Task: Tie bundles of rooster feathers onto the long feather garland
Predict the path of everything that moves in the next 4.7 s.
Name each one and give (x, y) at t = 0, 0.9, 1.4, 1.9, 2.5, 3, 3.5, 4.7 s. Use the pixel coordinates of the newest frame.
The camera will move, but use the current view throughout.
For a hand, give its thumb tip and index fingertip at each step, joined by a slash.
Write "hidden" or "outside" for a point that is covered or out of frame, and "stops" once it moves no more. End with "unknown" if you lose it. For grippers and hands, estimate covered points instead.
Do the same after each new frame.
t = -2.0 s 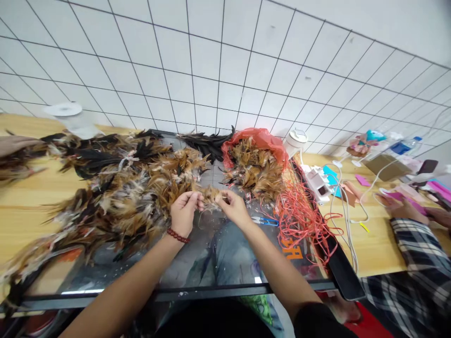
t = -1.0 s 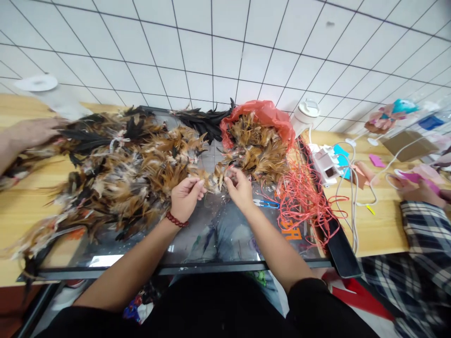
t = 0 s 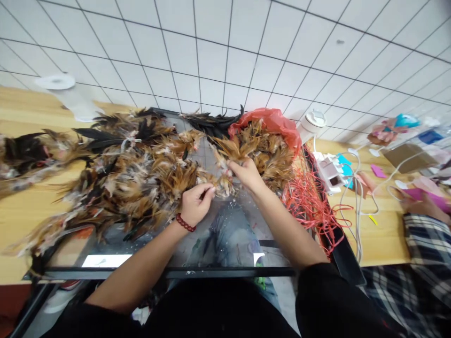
large brown feather bundle with dark base: (207, 163) (242, 185) (227, 179) (238, 182) (237, 184) (237, 185) (236, 189) (235, 185)
left hand: (214, 190)/(215, 191) (245, 205)/(244, 205) (232, 193)/(229, 195) (237, 200)/(233, 201) (240, 202)/(238, 204) (239, 200)/(235, 200) unknown

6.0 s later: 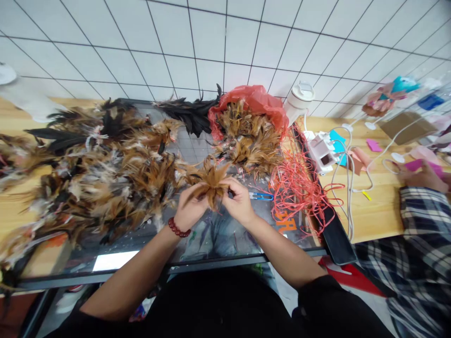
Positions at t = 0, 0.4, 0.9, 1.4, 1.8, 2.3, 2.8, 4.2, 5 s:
large brown feather bundle with dark base: (212, 181) (216, 174) (211, 174) (202, 172) (200, 175) (194, 180) hidden hidden hidden
left hand: (218, 197)/(215, 191) (218, 192)/(217, 197) (219, 194)/(214, 193) (215, 188)/(207, 190) (214, 188)/(209, 190) (214, 188)/(210, 187) (214, 189)/(211, 177) (190, 175)/(184, 168) (189, 174)/(183, 168)
right hand: (216, 192)/(215, 190) (219, 185)/(223, 191) (219, 183)/(225, 186) (218, 183)/(219, 185) (218, 184)/(219, 188) (215, 188)/(214, 187) unknown

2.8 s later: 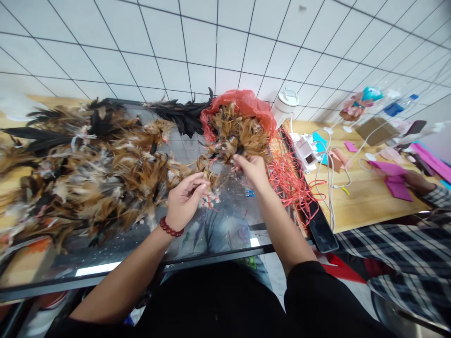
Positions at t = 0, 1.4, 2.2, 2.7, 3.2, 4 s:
golden brown feather bundle: hidden (196, 181) (196, 181) (196, 181) (212, 173) (208, 176)
left hand: (208, 187)/(204, 175) (184, 173)/(178, 168) (183, 173)/(177, 168) (183, 172)/(179, 167) (202, 180)/(202, 177) (215, 192)/(212, 197)

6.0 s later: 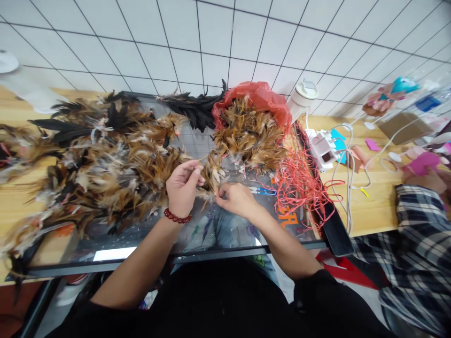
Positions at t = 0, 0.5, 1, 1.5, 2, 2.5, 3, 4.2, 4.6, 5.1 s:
brown feather bundle with grey base: (213, 178) (221, 169) (215, 167) (206, 170) (209, 174) (216, 171) (221, 169) (223, 171) (221, 171) (216, 172)
left hand: (201, 169)/(197, 163) (220, 184)/(218, 181) (220, 182)/(214, 185) (214, 176)/(214, 178) (220, 183)/(214, 182) (223, 186)/(215, 179) (222, 186)/(218, 184) (215, 177)/(211, 173) (221, 184)/(215, 187) (219, 185)/(209, 179)
right hand: (217, 199)/(221, 200) (223, 182)/(227, 184) (217, 186)/(219, 185) (222, 183)/(222, 183) (216, 188)/(218, 187) (217, 188)/(222, 191) (216, 187)/(223, 194) (220, 183)/(225, 185) (217, 188)/(220, 187) (220, 182)/(225, 186)

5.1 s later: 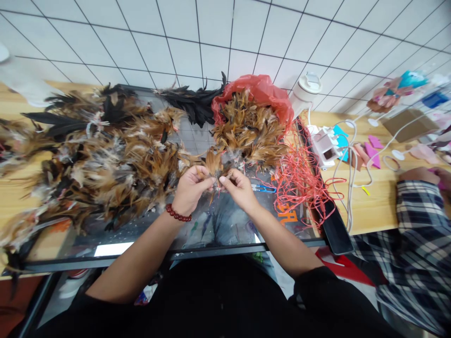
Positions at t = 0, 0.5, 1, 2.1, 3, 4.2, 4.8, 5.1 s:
brown feather bundle with grey base: (214, 167) (217, 168) (221, 168) (233, 142) hidden hidden hidden hidden
small brown and white feather bundle: hidden hidden hidden hidden (209, 169) (218, 164) (219, 166) (222, 165)
left hand: (218, 181)/(208, 175) (219, 180)/(212, 173) (223, 184)/(218, 182) (214, 172)/(214, 168) (196, 164)/(189, 157) (221, 181)/(219, 185) (217, 175)/(218, 177) (219, 179)/(218, 180)
right hand: (219, 178)/(224, 182) (224, 175)/(224, 179) (223, 174)/(225, 178) (228, 145)/(238, 155) (217, 182)/(218, 184) (215, 173)/(220, 178) (220, 169)/(223, 176) (220, 169)/(224, 175)

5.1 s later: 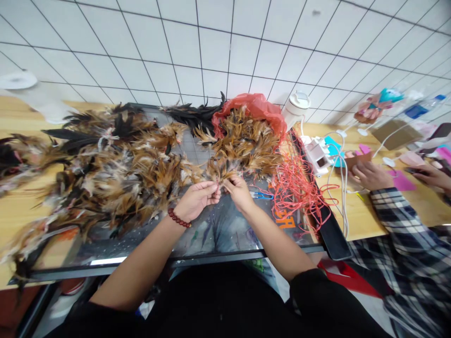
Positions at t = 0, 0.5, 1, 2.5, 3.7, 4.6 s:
small brown and white feather bundle: (222, 174) (219, 171) (217, 172) (216, 173) stops
right hand: (220, 178)/(224, 183) (217, 182)/(219, 186) (221, 178)/(220, 181) (219, 181)/(223, 187) (216, 182)/(216, 188) (215, 184)/(214, 189)

